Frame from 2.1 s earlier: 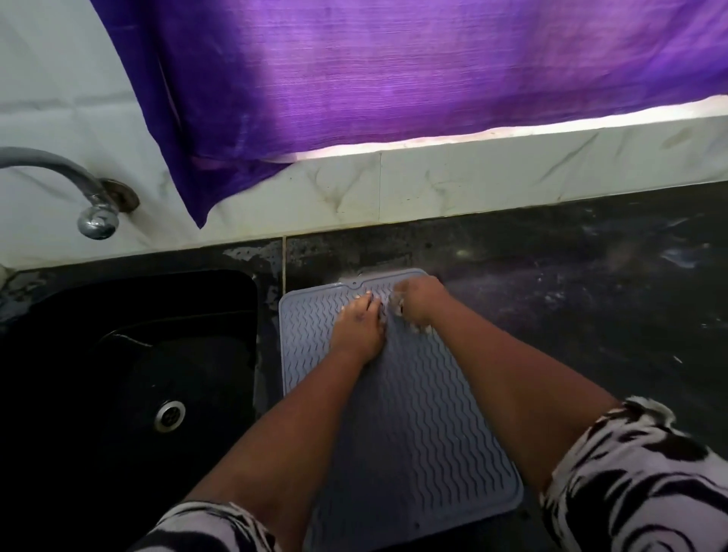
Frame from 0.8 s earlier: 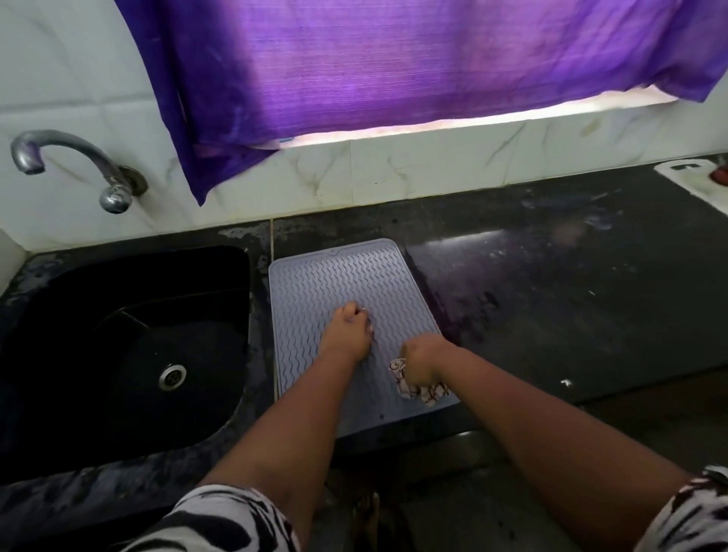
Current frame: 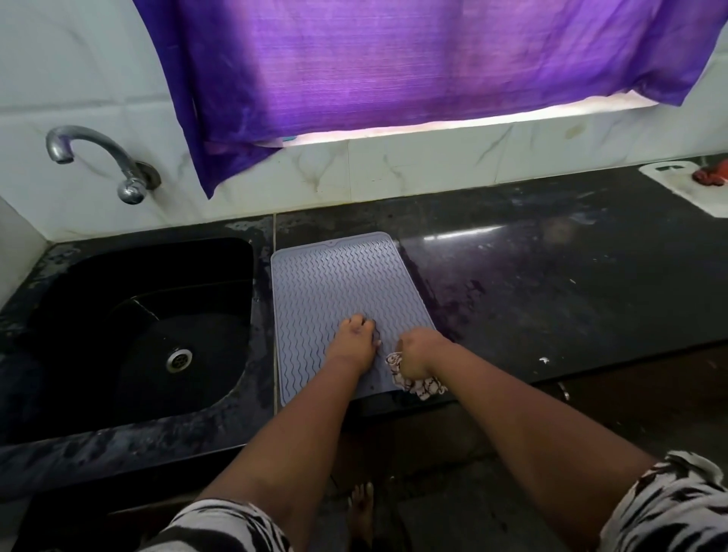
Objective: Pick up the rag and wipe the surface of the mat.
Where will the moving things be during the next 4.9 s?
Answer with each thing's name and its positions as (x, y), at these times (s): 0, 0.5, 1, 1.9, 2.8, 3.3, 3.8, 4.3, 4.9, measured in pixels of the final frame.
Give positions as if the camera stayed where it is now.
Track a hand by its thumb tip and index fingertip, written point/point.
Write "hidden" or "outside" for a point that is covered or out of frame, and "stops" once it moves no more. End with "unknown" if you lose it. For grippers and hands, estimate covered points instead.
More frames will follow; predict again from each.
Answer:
checkered rag: (414, 379) (417, 305) (377, 240) (375, 246) (397, 273) (422, 337) (401, 323) (436, 376) (427, 379)
left hand: (377, 335)/(370, 323) (373, 302)/(369, 300) (371, 245)/(366, 227) (361, 249)/(356, 231) (377, 277)/(370, 258) (380, 287)/(368, 264) (391, 326)/(381, 299) (395, 331)/(386, 307) (395, 352)/(386, 326)
right hand: (405, 363)/(404, 358) (410, 297)/(407, 293) (376, 231)/(373, 226) (375, 240)/(371, 233) (394, 269)/(387, 260) (408, 317)/(409, 312) (401, 323)/(397, 316) (426, 363)/(425, 357) (427, 380)/(419, 363)

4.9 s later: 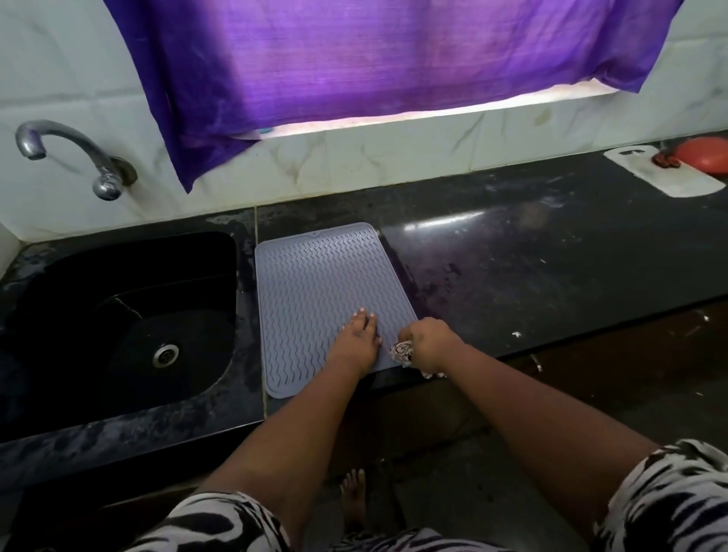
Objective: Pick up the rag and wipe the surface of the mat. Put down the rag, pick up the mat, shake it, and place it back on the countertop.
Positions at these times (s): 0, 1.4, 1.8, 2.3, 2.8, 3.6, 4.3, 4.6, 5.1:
checkered rag: (408, 357) (449, 275) stops
gray ribbed silicone mat: (332, 300) (332, 300) (332, 300) (334, 298) (333, 299) (298, 129) (327, 279) (329, 288) (331, 289)
left hand: (378, 334)/(368, 310) (400, 280)/(393, 254) (365, 287)/(349, 266) (299, 368)/(265, 364) (282, 357)/(272, 362) (215, 69)/(225, 66) (268, 323)/(275, 328) (265, 343)/(267, 355) (271, 355)/(266, 361)
right hand: (407, 357)/(400, 342) (419, 285)/(437, 261) (408, 287)/(416, 274) (392, 338)/(432, 322) (404, 329)/(403, 326) (352, 92)/(346, 74) (400, 297)/(392, 294) (404, 319)/(398, 318) (404, 317)/(414, 326)

